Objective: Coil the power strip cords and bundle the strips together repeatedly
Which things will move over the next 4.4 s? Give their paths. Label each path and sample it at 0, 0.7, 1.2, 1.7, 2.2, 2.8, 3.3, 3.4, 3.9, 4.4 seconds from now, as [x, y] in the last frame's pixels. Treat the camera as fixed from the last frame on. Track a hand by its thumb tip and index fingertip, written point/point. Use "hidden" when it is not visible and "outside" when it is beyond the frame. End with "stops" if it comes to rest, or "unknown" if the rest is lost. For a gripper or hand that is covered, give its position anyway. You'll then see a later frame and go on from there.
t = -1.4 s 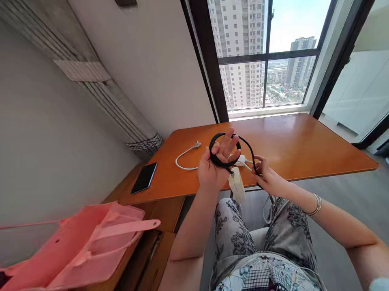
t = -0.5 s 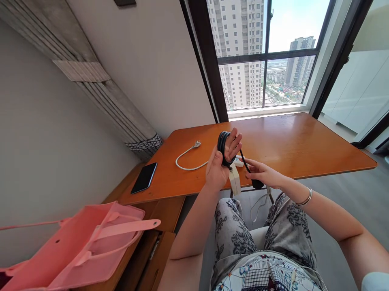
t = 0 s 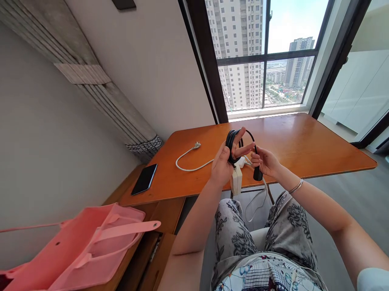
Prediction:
cream power strip with black cord: [236, 179] [238, 180] [237, 179] [238, 178] [236, 189] [245, 204] [244, 198] [246, 195] [250, 204] [258, 207]
left hand: [231, 145]/[235, 152] [238, 141]/[247, 141] [218, 133]/[224, 148] [235, 148]/[239, 149] [238, 151]/[244, 148] [245, 156]/[256, 164] [238, 142]/[239, 154] [235, 142]/[237, 153] [216, 138]/[218, 146] [229, 140]/[232, 151]
right hand: [252, 148]/[253, 150] [249, 142]/[252, 147] [252, 149]/[253, 143] [249, 175]/[238, 157] [245, 196]/[239, 187] [246, 150]/[241, 142] [253, 147]/[249, 144] [257, 145]/[248, 143] [247, 206]/[250, 188] [248, 196]/[239, 189]

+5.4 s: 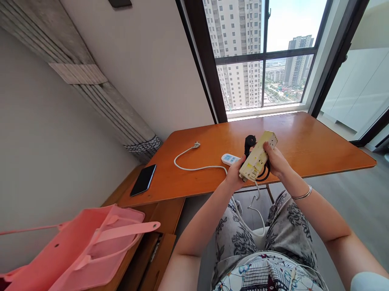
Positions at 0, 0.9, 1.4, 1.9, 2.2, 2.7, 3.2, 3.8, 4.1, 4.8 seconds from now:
cream power strip with black cord: [258, 157] [260, 158] [263, 159] [261, 158] [255, 157] [255, 160] [254, 161] [261, 150] stops
right hand: [265, 141]/[256, 146] [263, 153]/[263, 148] [272, 161]/[269, 147] [272, 151]/[264, 142] [263, 152]/[258, 151] [259, 157]/[257, 154] [257, 158]/[256, 158] [265, 150]/[264, 149] stops

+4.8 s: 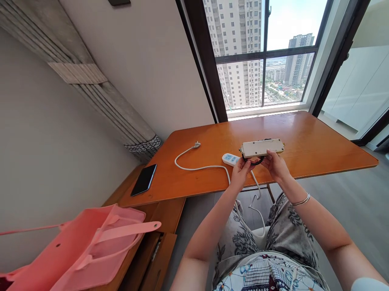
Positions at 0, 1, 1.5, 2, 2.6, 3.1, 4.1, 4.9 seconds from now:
cream power strip with black cord: [263, 149] [279, 129] [282, 125] [282, 126] [283, 127] [282, 126] [279, 123] [279, 123]
left hand: [253, 161]/[250, 159] [235, 162]/[237, 160] [235, 163]/[237, 161] [236, 163]/[237, 161] [236, 163]/[237, 162] [237, 165]/[239, 164] [238, 166]/[240, 165] [239, 167]/[241, 163]

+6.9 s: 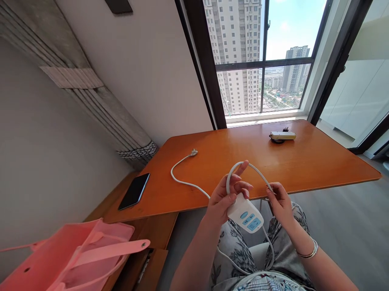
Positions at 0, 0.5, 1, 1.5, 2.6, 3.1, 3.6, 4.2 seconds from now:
white power strip with blue sockets and white cord: [245, 213] [243, 213] [240, 212] [237, 211] [247, 245] [243, 238] [245, 238] [252, 232]
left hand: [235, 193]/[244, 179] [248, 205]/[265, 178] [253, 195]/[262, 175] [243, 190]/[251, 171] [243, 199]/[245, 205] [236, 190]/[240, 196] [240, 196]/[244, 203] [241, 190]/[249, 205]
right hand: [268, 190]/[266, 189] [262, 201]/[253, 196] [258, 205]/[265, 189] [266, 203]/[255, 195] [252, 188]/[246, 168] [259, 176]/[251, 174] [256, 178]/[250, 182] [256, 178]/[253, 184]

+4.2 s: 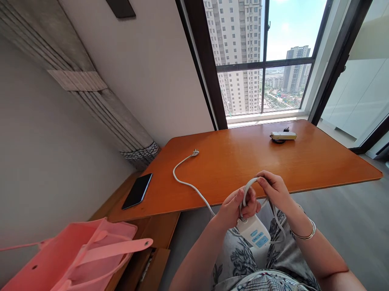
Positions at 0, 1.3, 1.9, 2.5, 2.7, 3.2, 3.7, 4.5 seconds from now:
white power strip with blue sockets and white cord: [253, 230] [238, 202] [242, 202] [245, 230] [244, 236] [249, 244] [255, 240] [248, 215]
left hand: [242, 189]/[250, 204] [205, 178]/[216, 190] [232, 183]/[240, 191] [252, 204]/[258, 205] [255, 204]/[255, 210] [240, 180]/[240, 193] [245, 181]/[246, 194] [214, 170]/[222, 186]
right hand: [256, 178]/[254, 183] [262, 189]/[258, 185] [251, 209]/[246, 206] [247, 201]/[248, 186] [251, 204]/[249, 189] [255, 183]/[249, 177] [259, 175]/[254, 174] [267, 182]/[262, 174]

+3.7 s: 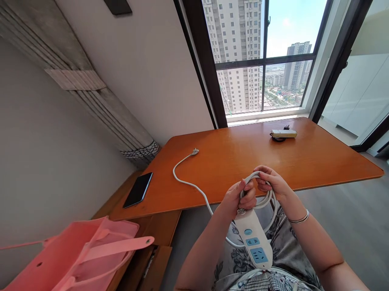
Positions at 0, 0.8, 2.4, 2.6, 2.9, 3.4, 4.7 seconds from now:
white power strip with blue sockets and white cord: [254, 238] [248, 213] [239, 197] [240, 202] [245, 216] [251, 238] [254, 237]
left hand: [245, 180]/[245, 193] [213, 169]/[222, 185] [238, 189]/[243, 185] [246, 190]/[253, 183] [251, 195]/[257, 199] [251, 204]/[247, 205] [237, 191]/[238, 200]
right hand: [259, 174]/[253, 173] [267, 180]/[262, 172] [249, 214]/[238, 201] [252, 218]/[240, 205] [254, 214]/[250, 200] [256, 186]/[250, 176] [270, 179]/[261, 192]

